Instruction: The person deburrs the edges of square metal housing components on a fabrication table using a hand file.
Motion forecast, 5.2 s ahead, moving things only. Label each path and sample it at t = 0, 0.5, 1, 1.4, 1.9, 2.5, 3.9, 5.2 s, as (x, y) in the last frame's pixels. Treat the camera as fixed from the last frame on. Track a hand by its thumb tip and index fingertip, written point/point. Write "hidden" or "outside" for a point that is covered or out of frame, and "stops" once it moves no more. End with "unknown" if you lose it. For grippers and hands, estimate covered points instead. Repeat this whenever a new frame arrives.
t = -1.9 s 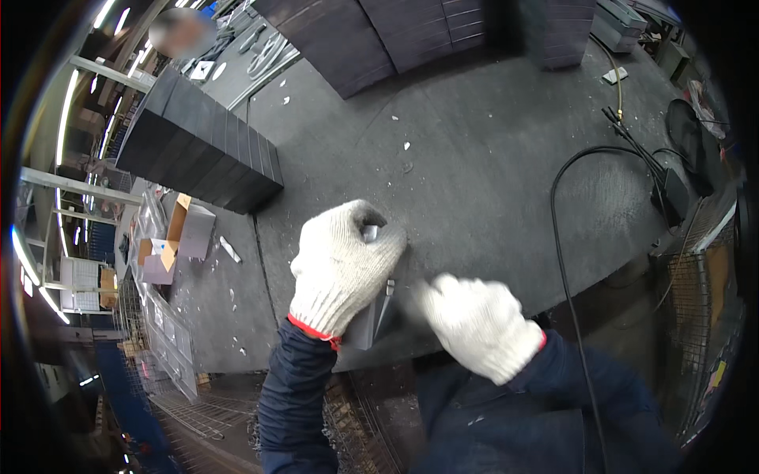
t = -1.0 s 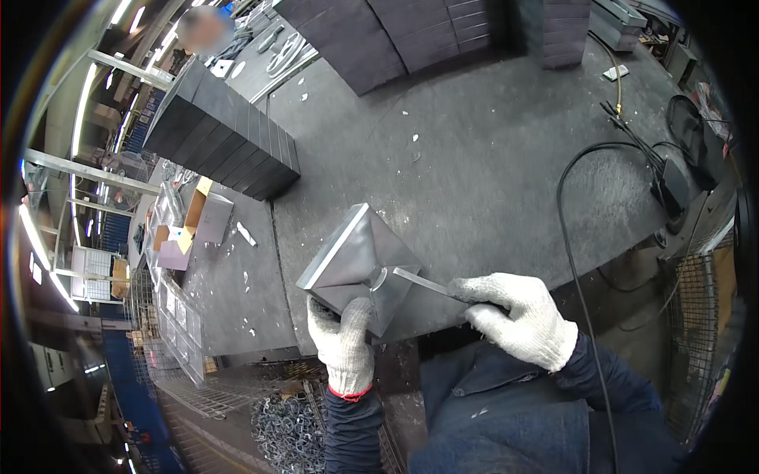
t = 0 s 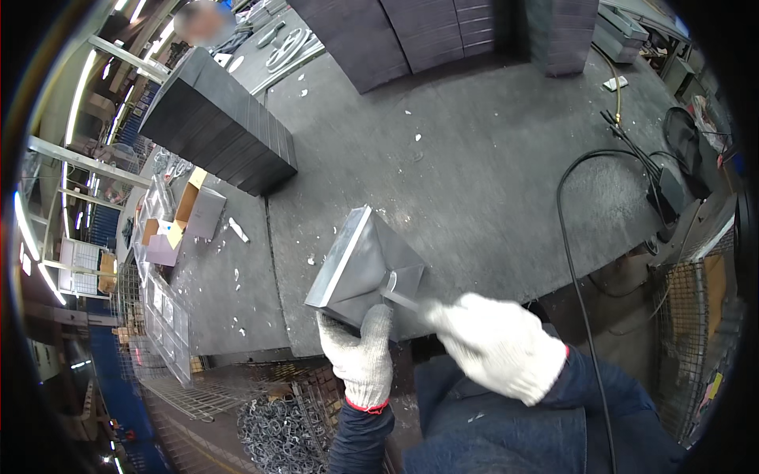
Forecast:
square metal housing: (366, 274) (397, 294) (389, 303) (378, 297) (374, 300) (371, 299) (367, 296) (379, 289)
flat metal hand file: (425, 310) (377, 203) (397, 225) (440, 305) (417, 308) (417, 297) (405, 295) (414, 288)
left hand: (384, 307)/(330, 283) (365, 287)/(375, 250) (335, 316)/(332, 303) (346, 242)/(348, 232) (340, 248)/(344, 239) (344, 244)/(350, 233) (337, 244)/(343, 235) (344, 247)/(330, 243)
right hand: (448, 335)/(432, 313) (407, 235)/(393, 207) (414, 255)/(408, 232) (470, 327)/(449, 307) (441, 323)/(426, 306) (448, 308)/(423, 296) (432, 307)/(412, 292) (440, 301)/(424, 288)

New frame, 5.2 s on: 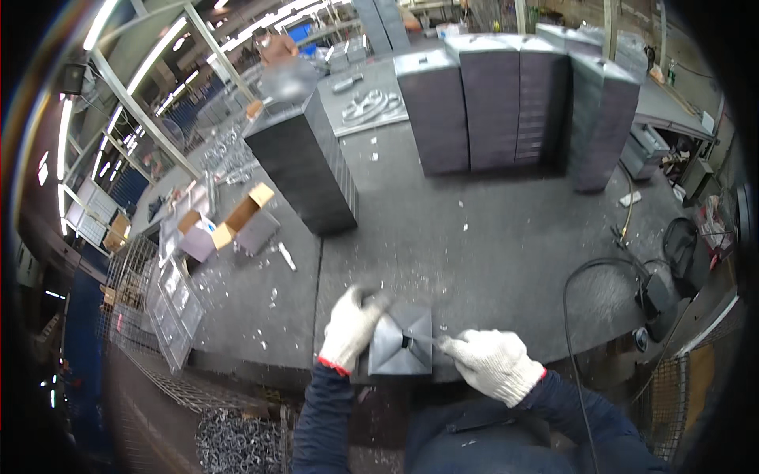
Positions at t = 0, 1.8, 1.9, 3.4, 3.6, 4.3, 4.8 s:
square metal housing: (402, 340) (381, 192) stops
square metal housing: (427, 63) (427, 63) (427, 63) (452, 342) stops
flat metal hand file: (439, 342) (510, 313) (512, 311) (521, 331) (482, 333) (468, 338) (478, 329)
left hand: (389, 298)/(372, 292) (424, 109)/(397, 79) (430, 100)/(407, 68) (416, 330)/(403, 315) (418, 324)/(415, 313) (417, 322)/(422, 312) (420, 322)/(423, 313)
right hand: (457, 356)/(447, 344) (516, 329)/(513, 312) (516, 329)/(516, 309) (520, 367)/(518, 340) (483, 353)/(482, 328) (460, 341)/(454, 326) (462, 326)/(460, 320)

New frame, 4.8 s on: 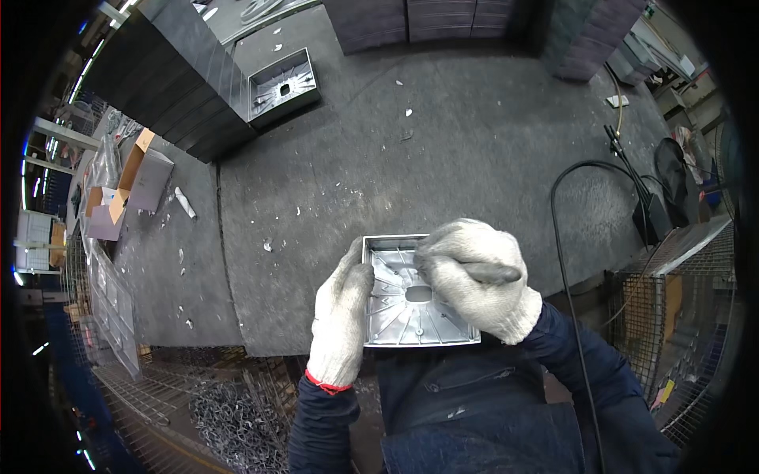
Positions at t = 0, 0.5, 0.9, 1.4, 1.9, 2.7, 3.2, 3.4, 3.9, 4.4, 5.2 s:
square metal housing: (419, 292) (418, 291) (417, 291) (417, 292) (417, 289) (417, 289) (417, 290) (419, 290) (422, 291) (402, 262) (408, 289)
flat metal hand file: (451, 268) (445, 269) (437, 280) (439, 279) (454, 309) (458, 315) (445, 317) (449, 324) (469, 333) (459, 250) (426, 251)
right hand: (426, 266)/(422, 256) (421, 272)/(416, 256) (419, 283)/(407, 266) (424, 278)/(413, 262) (441, 307)/(431, 298) (436, 310)/(429, 303) (433, 317)/(424, 308) (439, 324)/(426, 315) (455, 332)/(449, 322) (446, 254)/(440, 238) (409, 250)/(405, 238)

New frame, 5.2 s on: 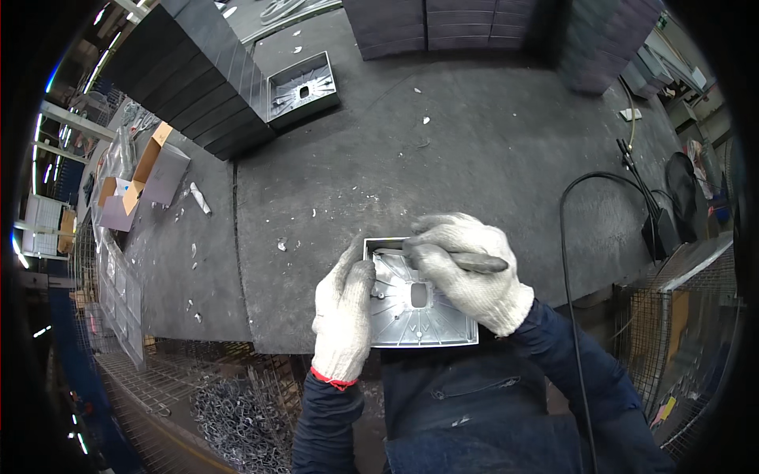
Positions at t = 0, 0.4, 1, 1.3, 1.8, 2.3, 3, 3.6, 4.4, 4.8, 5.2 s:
square metal housing: (419, 294) (417, 295) (406, 290) (396, 293) (406, 305) (403, 308) (400, 310) (390, 301) (396, 294) stops
flat metal hand file: (439, 257) (443, 277) (445, 253) (449, 277) (420, 264) (427, 267) (423, 301) (433, 277) (439, 275) (445, 272) (438, 272)
left hand: (365, 260)/(362, 238) (365, 260)/(364, 240) (350, 236)/(365, 223) (345, 287)/(322, 267) (348, 244)/(364, 236) (349, 246)/(366, 240) (353, 249)/(368, 239) (354, 229)/(364, 220) (344, 269)/(345, 251) stops
right hand: (421, 255)/(418, 244) (415, 272)/(411, 259) (422, 256)/(419, 242) (423, 268)/(421, 259) (392, 275)/(391, 260) (408, 262)/(401, 261) (399, 303)/(392, 284) (410, 279)/(402, 260) (416, 263)/(414, 262) (422, 257)/(418, 264) (425, 253)/(418, 254)

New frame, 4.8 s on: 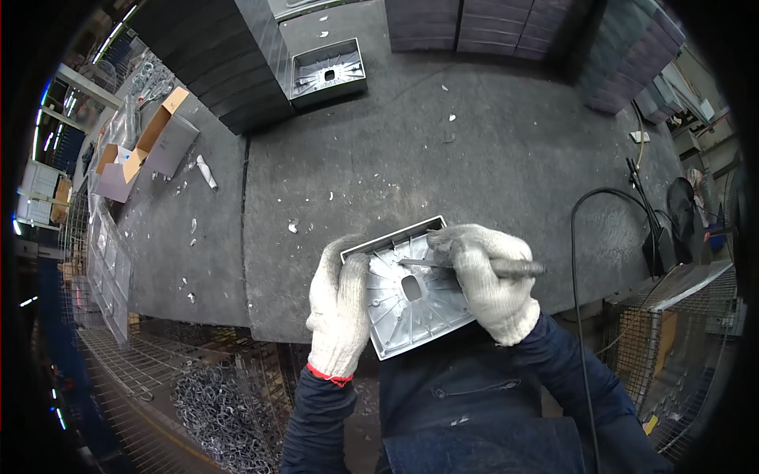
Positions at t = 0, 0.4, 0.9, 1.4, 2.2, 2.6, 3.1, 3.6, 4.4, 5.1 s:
flat metal hand file: (466, 267) (460, 266) (466, 275) (467, 282) (466, 264) (468, 265) (472, 272) (462, 296) (461, 282) (448, 267)
left hand: (358, 258)/(361, 241) (360, 257)/(361, 241) (362, 254)/(361, 233) (361, 254)/(359, 232) (360, 249)/(354, 226) (358, 253)/(352, 228) (360, 251)/(353, 222) (360, 243)/(358, 224) (370, 289)/(339, 259) (357, 276)/(361, 258)
right hand: (446, 250)/(439, 257) (449, 245)/(439, 247) (446, 255)/(438, 262) (445, 266)/(437, 263) (450, 245)/(441, 254) (454, 236)/(444, 257) (458, 247)/(445, 256) (441, 289)/(437, 272) (441, 268)/(439, 256) (426, 258)/(420, 247)

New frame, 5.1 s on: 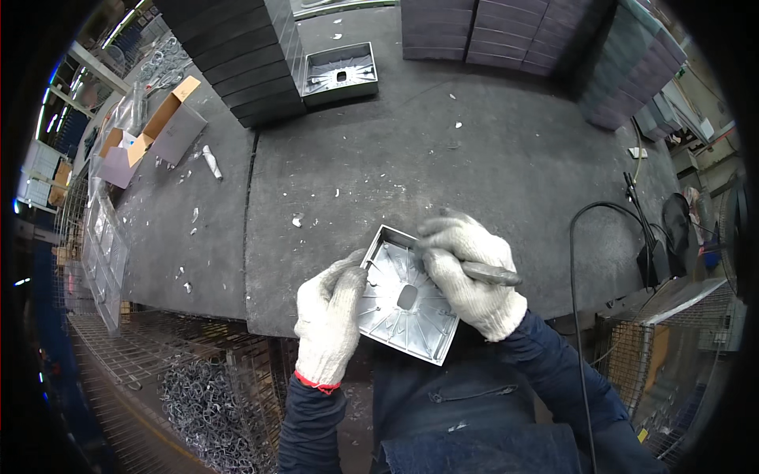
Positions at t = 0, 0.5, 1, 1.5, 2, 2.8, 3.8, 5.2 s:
square metal housing: (408, 295) (408, 296) (408, 296) (410, 296) (410, 295) (407, 293) (395, 283) (399, 299)
flat metal hand file: (452, 265) (447, 269) (446, 275) (446, 286) (450, 275) (452, 261) (458, 272) (435, 263)
left hand: (360, 271)/(364, 255) (363, 269)/(364, 256) (363, 271)/(365, 254) (364, 271)/(366, 254) (364, 270)/(366, 253) (362, 263)/(366, 251) (330, 264)/(336, 243) (337, 259)/(351, 242)
right hand: (431, 256)/(425, 245) (420, 267)/(422, 255) (424, 266)/(419, 253) (420, 272)/(419, 257) (424, 266)/(422, 252) (427, 253)/(426, 250) (428, 247)/(427, 247) (414, 254)/(405, 248)

